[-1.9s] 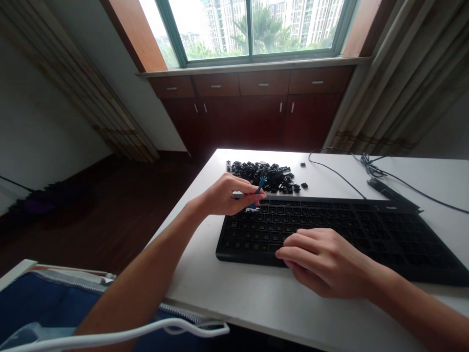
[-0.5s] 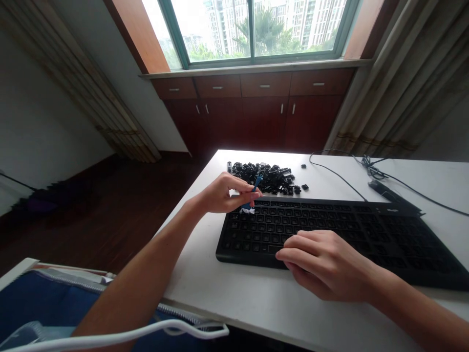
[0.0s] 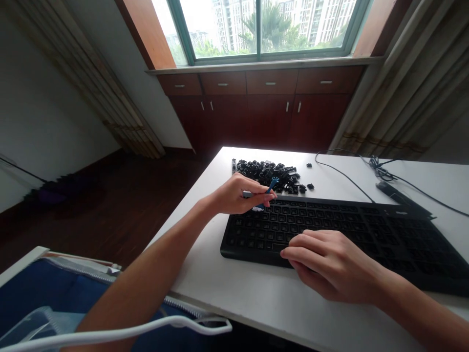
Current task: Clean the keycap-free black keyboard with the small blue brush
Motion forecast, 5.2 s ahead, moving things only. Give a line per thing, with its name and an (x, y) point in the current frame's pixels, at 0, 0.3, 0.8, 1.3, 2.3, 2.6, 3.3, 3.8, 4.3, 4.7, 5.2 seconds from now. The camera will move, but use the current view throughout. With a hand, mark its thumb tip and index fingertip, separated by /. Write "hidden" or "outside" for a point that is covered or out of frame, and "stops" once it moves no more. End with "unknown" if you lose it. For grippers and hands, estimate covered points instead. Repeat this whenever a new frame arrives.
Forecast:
small blue brush: (268, 193) (265, 192) (266, 196) (269, 194) (263, 190) (266, 186) (259, 174) (263, 185) (259, 192) (261, 188) (258, 188)
left hand: (270, 203)/(275, 204) (269, 200)/(274, 204) (270, 202)/(275, 204) (270, 201)/(279, 196) (267, 197)/(272, 196) (270, 192)/(276, 184) (266, 178)/(271, 176) (267, 181)/(274, 182) (265, 194)/(263, 199) (267, 189)/(269, 192) (265, 187)/(267, 190)

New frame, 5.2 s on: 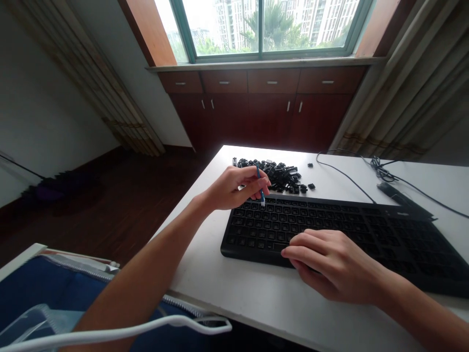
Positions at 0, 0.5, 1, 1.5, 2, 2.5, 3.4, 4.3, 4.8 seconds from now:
small blue brush: (260, 185) (256, 183) (248, 177) (240, 189) (224, 189) (225, 191) (239, 197) (224, 184) (227, 187)
left hand: (268, 184)/(269, 187) (265, 186)/(262, 191) (255, 182)/(246, 189) (240, 195)/(247, 189) (233, 192)/(235, 187) (231, 193)/(235, 193) (239, 198)/(247, 195) (227, 187)/(233, 183) (230, 189)/(237, 187)

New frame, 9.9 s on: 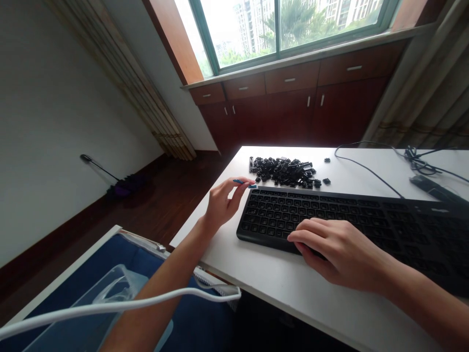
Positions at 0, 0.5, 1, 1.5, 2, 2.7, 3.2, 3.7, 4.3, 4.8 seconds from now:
small blue brush: (245, 184) (252, 189) (249, 187) (253, 189) (250, 184) (264, 179) (272, 185) (268, 185) (262, 186) (268, 185)
left hand: (247, 189)/(251, 185) (250, 192)/(258, 187) (247, 192)/(254, 184) (251, 193)/(257, 185) (247, 185)/(254, 181) (263, 184)/(267, 180) (270, 187)/(278, 185) (266, 187)/(275, 180) (264, 188)/(271, 183) (267, 189)/(274, 185)

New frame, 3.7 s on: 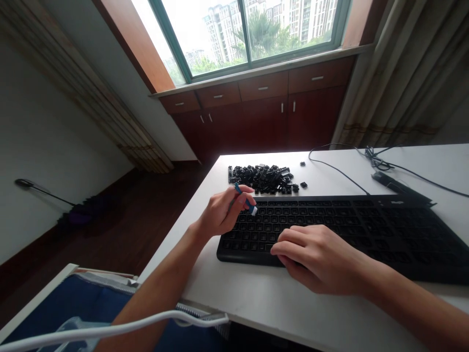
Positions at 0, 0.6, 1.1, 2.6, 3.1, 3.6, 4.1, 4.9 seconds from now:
left hand: (244, 201)/(252, 192) (242, 202)/(248, 196) (246, 203)/(253, 197) (248, 203)/(255, 199) (243, 198)/(254, 189) (238, 197)/(247, 189) (241, 200)/(248, 196) (243, 200)/(246, 201)

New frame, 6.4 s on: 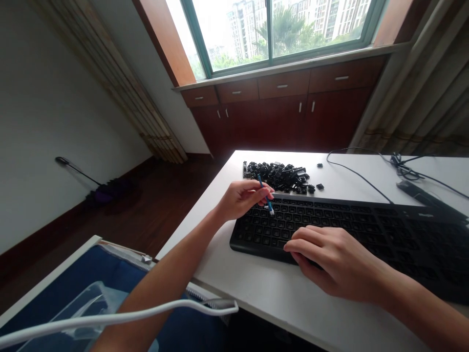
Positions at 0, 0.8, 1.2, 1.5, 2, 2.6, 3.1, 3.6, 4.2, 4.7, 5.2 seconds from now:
small blue brush: (265, 195) (256, 198) (260, 199) (258, 200) (259, 199) (254, 195) (246, 188) (250, 191) (253, 193) (255, 194) (252, 193)
left hand: (267, 193)/(273, 193) (261, 196)/(265, 196) (264, 198)/(269, 197) (262, 199)/(267, 199) (262, 200)/(263, 202) (257, 197)/(259, 199) (248, 188)/(254, 187) (251, 187)/(259, 186) (255, 190)/(261, 189) (258, 196)/(263, 196) (254, 193)/(259, 192)

